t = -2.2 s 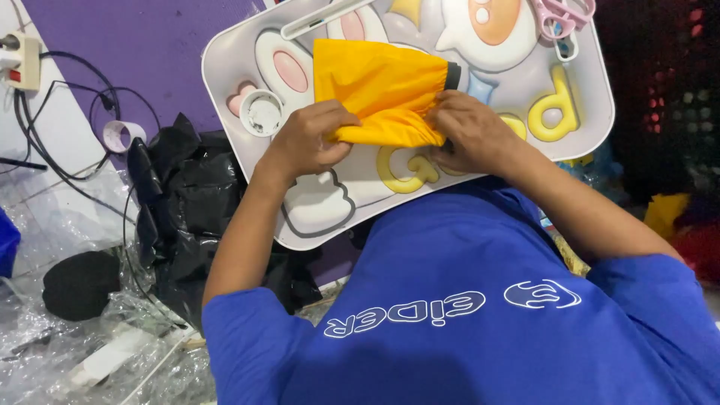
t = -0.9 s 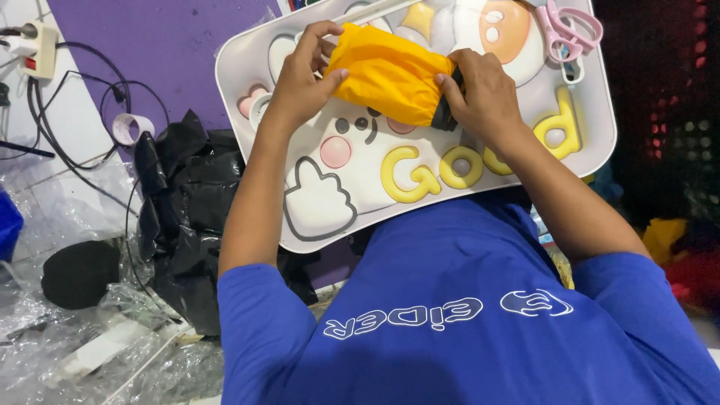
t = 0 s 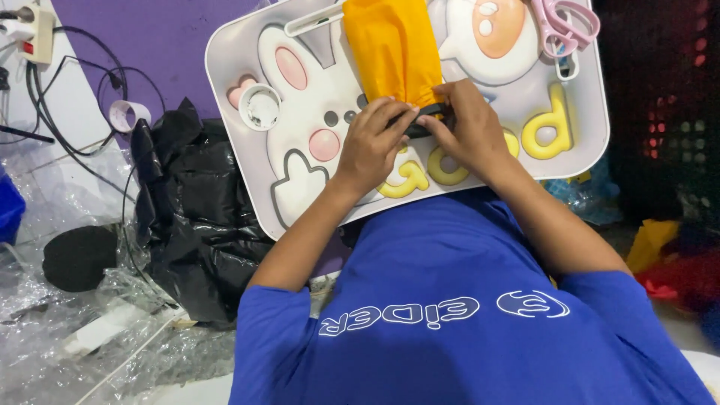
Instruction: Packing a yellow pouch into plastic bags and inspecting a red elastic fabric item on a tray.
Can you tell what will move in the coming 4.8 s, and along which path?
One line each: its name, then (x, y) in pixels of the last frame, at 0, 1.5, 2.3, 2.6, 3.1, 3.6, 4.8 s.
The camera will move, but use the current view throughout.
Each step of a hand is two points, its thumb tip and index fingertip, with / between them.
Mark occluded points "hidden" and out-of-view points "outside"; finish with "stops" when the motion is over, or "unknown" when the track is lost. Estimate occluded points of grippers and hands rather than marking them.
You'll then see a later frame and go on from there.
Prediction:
yellow fabric pouch with black cuff: (394, 58) (424, 59) (427, 66) stops
left hand: (409, 133)/(418, 110) (428, 148)/(450, 115) (427, 157)/(450, 123) (427, 159)/(449, 125) (427, 160)/(450, 126) (426, 161)/(453, 128) (403, 152)/(415, 122)
right hand: (422, 119)/(439, 90) (413, 61)/(398, 32) (414, 23)/(424, 3) (423, 31)/(423, 11) (418, 26)/(417, 13) (414, 21)/outside (424, 173)/(418, 124)

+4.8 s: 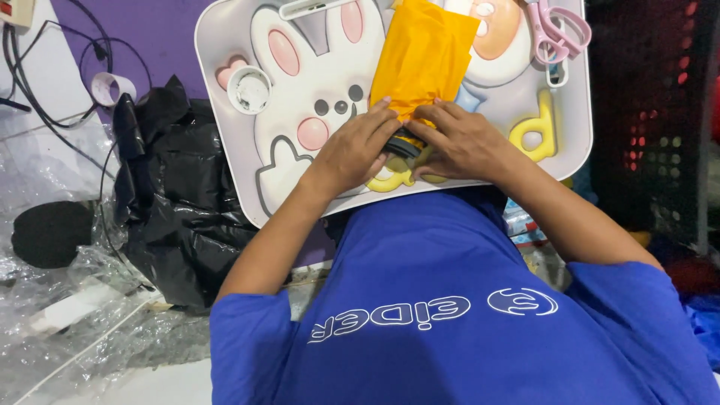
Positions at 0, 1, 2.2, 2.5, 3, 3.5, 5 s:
yellow fabric pouch with black cuff: (422, 68) (422, 61) (415, 59) (418, 54) (405, 71) (391, 83) (399, 78)
left hand: (390, 149)/(403, 119) (399, 66)/(392, 72) (394, 91)/(397, 46) (394, 84)/(406, 44) (385, 56)/(376, 47) (375, 73)/(358, 62) (409, 90)/(403, 42)
right hand: (409, 170)/(406, 122) (433, 74)/(439, 52) (419, 108)/(410, 62) (418, 108)/(417, 53) (425, 62)/(433, 50) (409, 65)/(423, 51) (413, 67)/(419, 26)

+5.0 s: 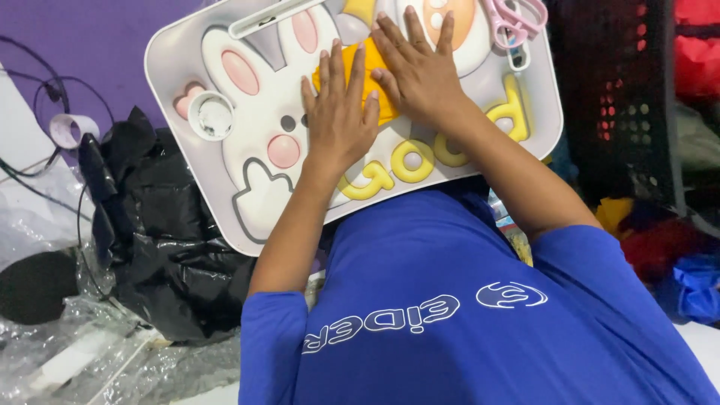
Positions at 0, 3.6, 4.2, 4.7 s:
clear plastic bag: hidden hidden (339, 44) (384, 46)
left hand: (374, 94)/(359, 46) (380, 90)/(371, 76) (387, 111)/(365, 68) (341, 84)/(360, 72)

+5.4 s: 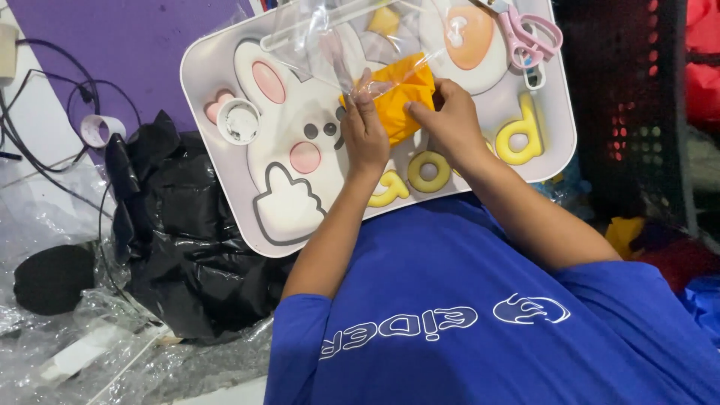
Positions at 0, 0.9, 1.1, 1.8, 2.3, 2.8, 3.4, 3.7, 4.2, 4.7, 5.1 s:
yellow fabric pouch with black cuff: (394, 99) (400, 101) (456, 87) (504, 88) (496, 106) (458, 116) (461, 117) (457, 120) (449, 126) (456, 123) (448, 127)
clear plastic bag: (354, 47) (333, 52) (354, 60) (377, 93) (376, 97) (378, 95) (380, 94) (379, 94) (383, 96) (382, 99) (378, 103)
left hand: (359, 94)/(365, 75) (335, 98)/(344, 75) (314, 103)/(321, 78) (338, 127)/(326, 106) (382, 118)/(386, 115) (392, 107)/(395, 106) (398, 122)/(405, 110) (385, 119)/(391, 95) (403, 119)/(411, 114) (390, 116)/(395, 108) (418, 107)/(423, 100)
right hand: (410, 104)/(415, 89) (402, 105)/(420, 82) (459, 98)/(481, 72) (514, 100)/(536, 73) (504, 117)/(524, 91) (469, 127)/(491, 113) (470, 129)/(492, 116) (467, 135)/(489, 119) (460, 140)/(471, 109) (466, 134)/(484, 115) (449, 139)/(461, 118)

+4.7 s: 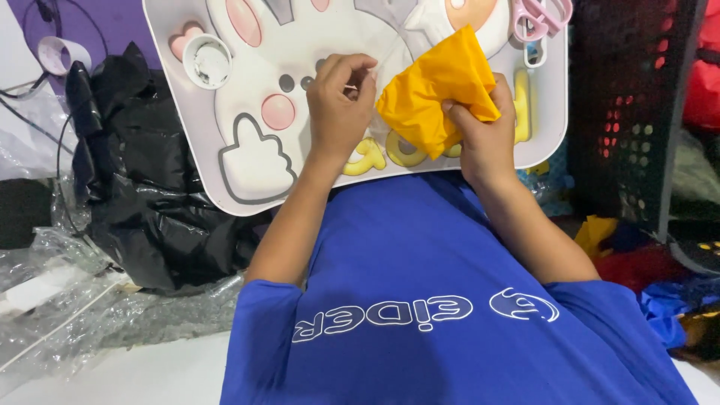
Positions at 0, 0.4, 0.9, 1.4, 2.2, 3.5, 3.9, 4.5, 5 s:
yellow fabric pouch with black cuff: (439, 92) (430, 96) (424, 99) (422, 102) (421, 86) (404, 82) (395, 86) (384, 79) (383, 62)
clear plastic bag: (358, 52) (353, 56) (355, 55) (356, 56) (362, 54) (348, 58) (343, 64) (347, 62) (362, 57)
left hand: (368, 75)/(374, 66) (398, 67)/(405, 60) (395, 50)/(397, 44) (397, 43)/(395, 35) (411, 75)/(411, 67) (339, 89)/(315, 82) (355, 100)/(341, 57) (371, 101)/(335, 40) (399, 109)/(378, 65)
right hand: (448, 106)/(470, 87) (429, 110)/(445, 87) (421, 110)/(431, 89) (419, 113)/(436, 64) (419, 99)/(444, 59) (415, 92)/(437, 64) (404, 94)/(413, 66) (399, 91)/(405, 73) (407, 81)/(414, 65)

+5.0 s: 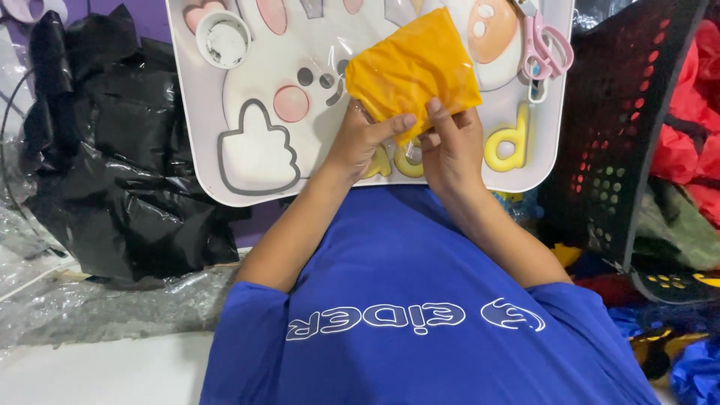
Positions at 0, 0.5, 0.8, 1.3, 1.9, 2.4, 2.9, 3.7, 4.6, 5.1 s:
yellow fabric pouch with black cuff: (414, 74) (422, 68) (419, 64) (429, 65) (420, 66) (409, 70) (423, 85) (374, 91) (396, 89) (398, 131)
clear plastic bag: (399, 65) (415, 58) (425, 57) (435, 60) (428, 64) (421, 68) (434, 81) (418, 93) (435, 58) (396, 94)
left hand: (422, 121)/(407, 77) (396, 101)/(378, 54) (429, 107)/(411, 57) (394, 87)/(350, 38) (446, 164)/(455, 136) (430, 128)/(410, 84) (393, 155)/(399, 92) (368, 87)/(362, 72) (368, 104)/(363, 80) (332, 79)/(333, 82)
right hand: (435, 95)/(440, 82) (438, 95)/(446, 75) (439, 92)/(442, 72) (438, 91)/(447, 76) (456, 102)/(448, 98) (431, 110)/(434, 106) (449, 100)/(449, 109) (460, 120)/(443, 113) (421, 95)/(438, 63) (416, 108)/(422, 83)

